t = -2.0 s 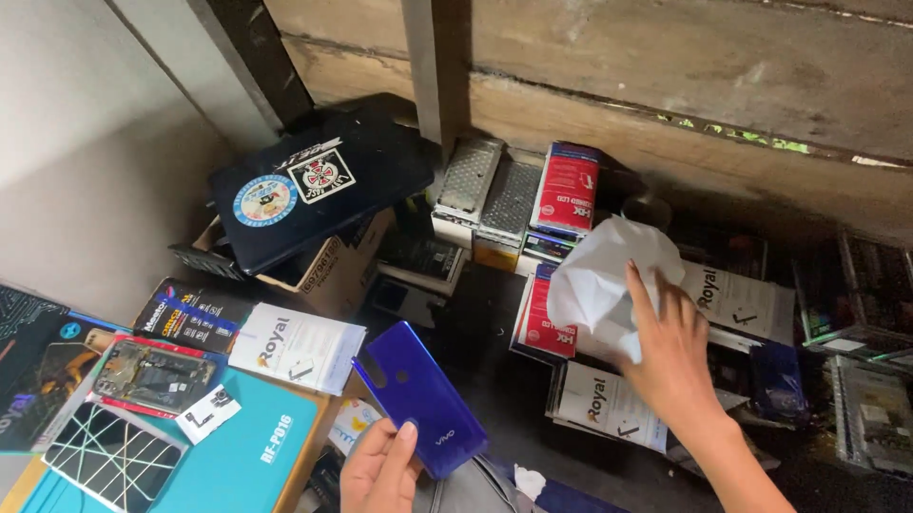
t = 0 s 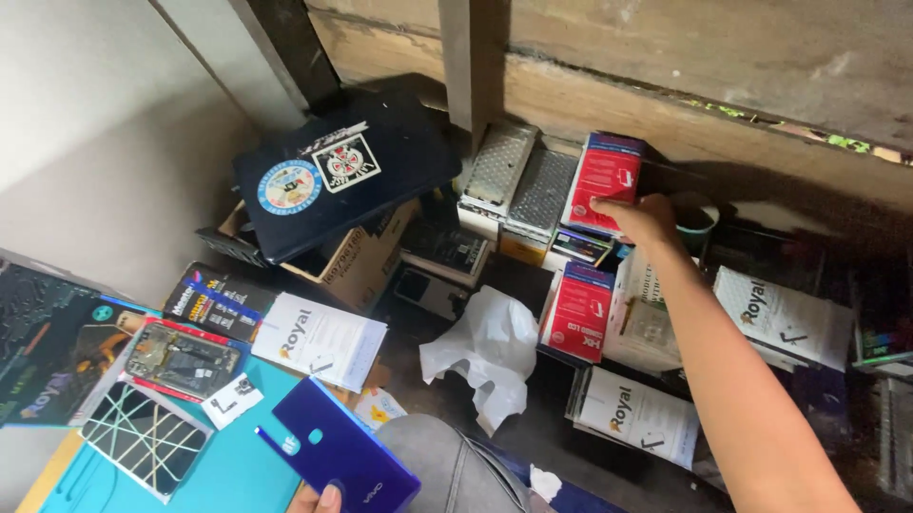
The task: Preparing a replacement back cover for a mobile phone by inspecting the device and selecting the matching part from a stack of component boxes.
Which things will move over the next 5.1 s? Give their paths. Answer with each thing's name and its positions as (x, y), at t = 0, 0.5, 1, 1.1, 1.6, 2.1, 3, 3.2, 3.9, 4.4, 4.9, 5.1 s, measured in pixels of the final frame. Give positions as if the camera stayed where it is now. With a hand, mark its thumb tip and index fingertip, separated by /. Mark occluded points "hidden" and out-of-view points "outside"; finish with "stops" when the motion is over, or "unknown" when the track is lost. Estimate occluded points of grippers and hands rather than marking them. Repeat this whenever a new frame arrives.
stack of part packets with red HX sleeve: (605, 182) (611, 189) (325, 363) (250, 431) outside outside outside outside outside outside outside outside
right hand: (588, 208)/(615, 211) (597, 204)/(609, 191) (389, 372)/(381, 303) (338, 399)/(334, 323) outside outside outside outside outside outside outside outside

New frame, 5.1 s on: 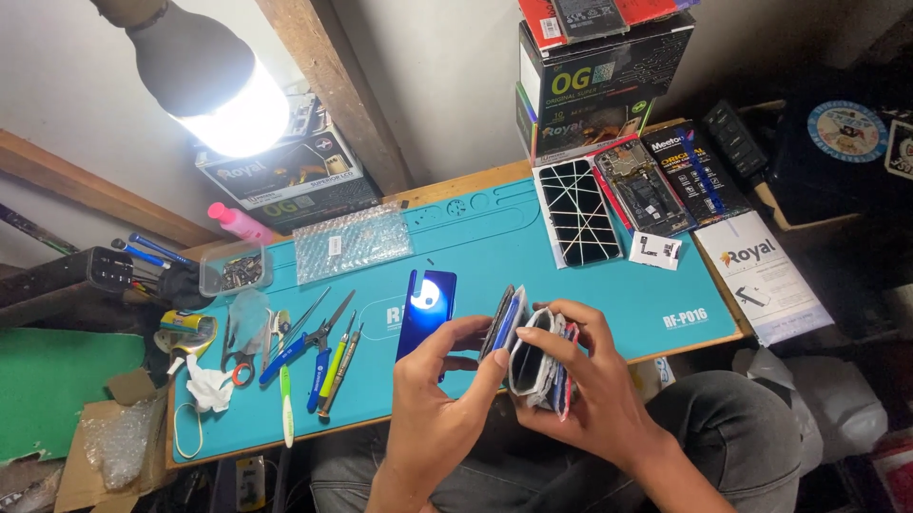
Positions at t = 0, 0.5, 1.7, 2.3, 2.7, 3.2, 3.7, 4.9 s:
stack of part packets with red HX sleeve: (535, 353) (563, 364) (548, 356) (555, 359) (544, 352) (529, 346) (554, 352) (650, 343)
dark flat packet with gold ring logo: (496, 322) (531, 341) (509, 336) (510, 337) (505, 333) (502, 337) (516, 337) (581, 317)
left hand: (501, 350)/(498, 322) (522, 359)/(526, 340) (530, 367)/(506, 315) (525, 366)/(510, 320) (517, 361)/(506, 321) (555, 387)/(505, 318) (541, 366)/(519, 324) (634, 383)/(575, 305)
right hand: (516, 395)/(521, 332) (534, 408)/(559, 341) (516, 393)/(548, 334) (523, 392)/(580, 320) (505, 391)/(566, 305) (486, 394)/(565, 295) (527, 392)/(563, 309) (602, 387)/(662, 295)

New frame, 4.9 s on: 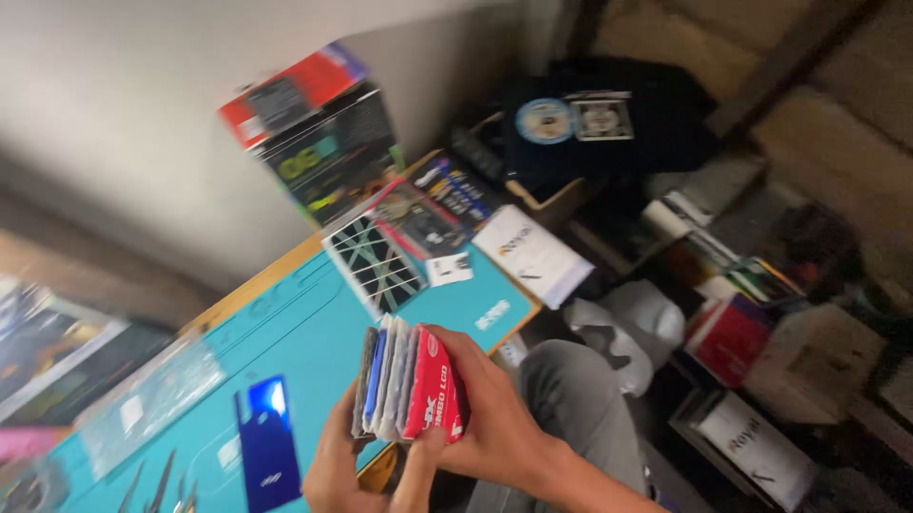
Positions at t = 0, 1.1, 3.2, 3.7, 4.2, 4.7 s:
stack of part packets with red HX sleeve: (414, 382) (607, 286) (809, 249) (848, 238) stops
dark flat packet with gold ring logo: (364, 382) (511, 306) hidden hidden hidden hidden
left hand: (426, 420)/(366, 368) (521, 316)/(500, 317) unknown
right hand: (402, 438)/(426, 327) (577, 316)/(612, 243) (799, 256)/(806, 259) (820, 283)/(858, 268) (789, 509)/outside (790, 462)/(782, 470)

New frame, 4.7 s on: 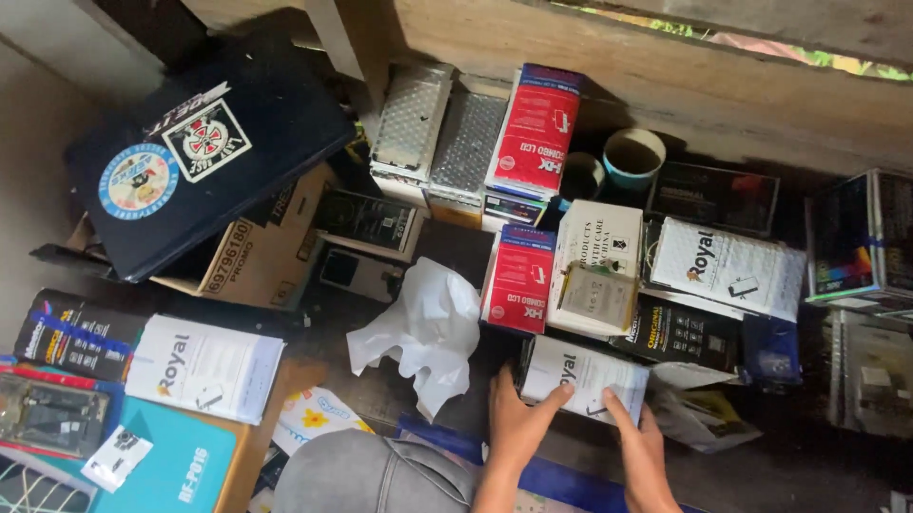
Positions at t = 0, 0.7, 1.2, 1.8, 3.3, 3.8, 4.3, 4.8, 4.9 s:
stack of white Royal part packets: (582, 380) (443, 390) outside outside outside outside outside outside outside
left hand: (569, 389)/(515, 358) (431, 474)/(329, 425) outside outside outside outside outside outside outside
right hand: (607, 389)/(618, 383) (497, 393)/(493, 354) outside outside outside outside outside outside outside

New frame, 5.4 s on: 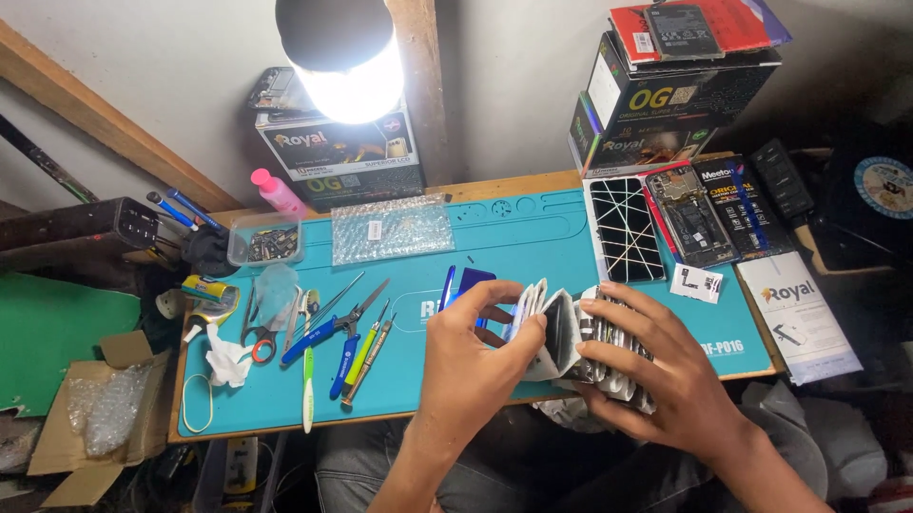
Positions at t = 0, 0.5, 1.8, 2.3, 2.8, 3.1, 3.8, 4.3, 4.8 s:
left hand: (536, 316)/(538, 297) (583, 328)/(543, 285) (555, 318)/(541, 287) (593, 328)/(546, 282) (589, 321)/(551, 285) (576, 315)/(546, 286) (576, 322)/(547, 287) (578, 319)/(544, 276) (570, 321)/(538, 273)
right hand: (583, 393)/(579, 352) (574, 391)/(586, 348) (580, 392)/(600, 351) (576, 395)/(613, 351) (573, 391)/(595, 348) (576, 386)/(601, 347) (587, 388)/(606, 353) (585, 394)/(609, 354) (570, 381)/(601, 351)

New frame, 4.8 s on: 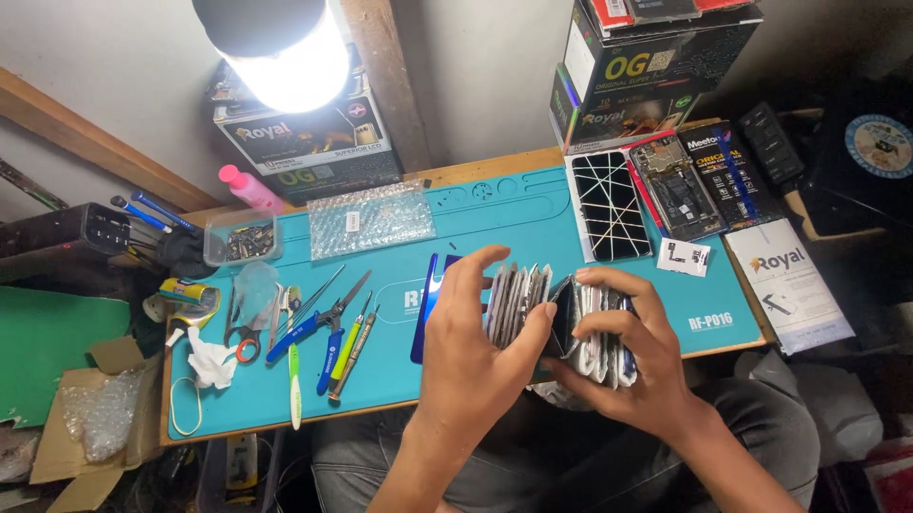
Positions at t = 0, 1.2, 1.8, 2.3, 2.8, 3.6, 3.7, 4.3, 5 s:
stack of white Royal part packets: (562, 322) (555, 308) (396, 307) (563, 303) (613, 309) (611, 299) (636, 299) outside outside
left hand: (544, 304)/(510, 256) (548, 348)/(503, 269) (389, 328)/(335, 291) (538, 310)/(498, 251) (587, 360)/(573, 259) (611, 357)/(559, 275) (656, 369)/(579, 278) outside/(902, 444) outside/(769, 512)
right hand: (550, 364)/(579, 332) (544, 352)/(556, 304) (540, 340)/(508, 305) (576, 344)/(636, 265) (589, 356)/(651, 248) (580, 349)/(640, 254) (597, 347)/(677, 250) outside outside

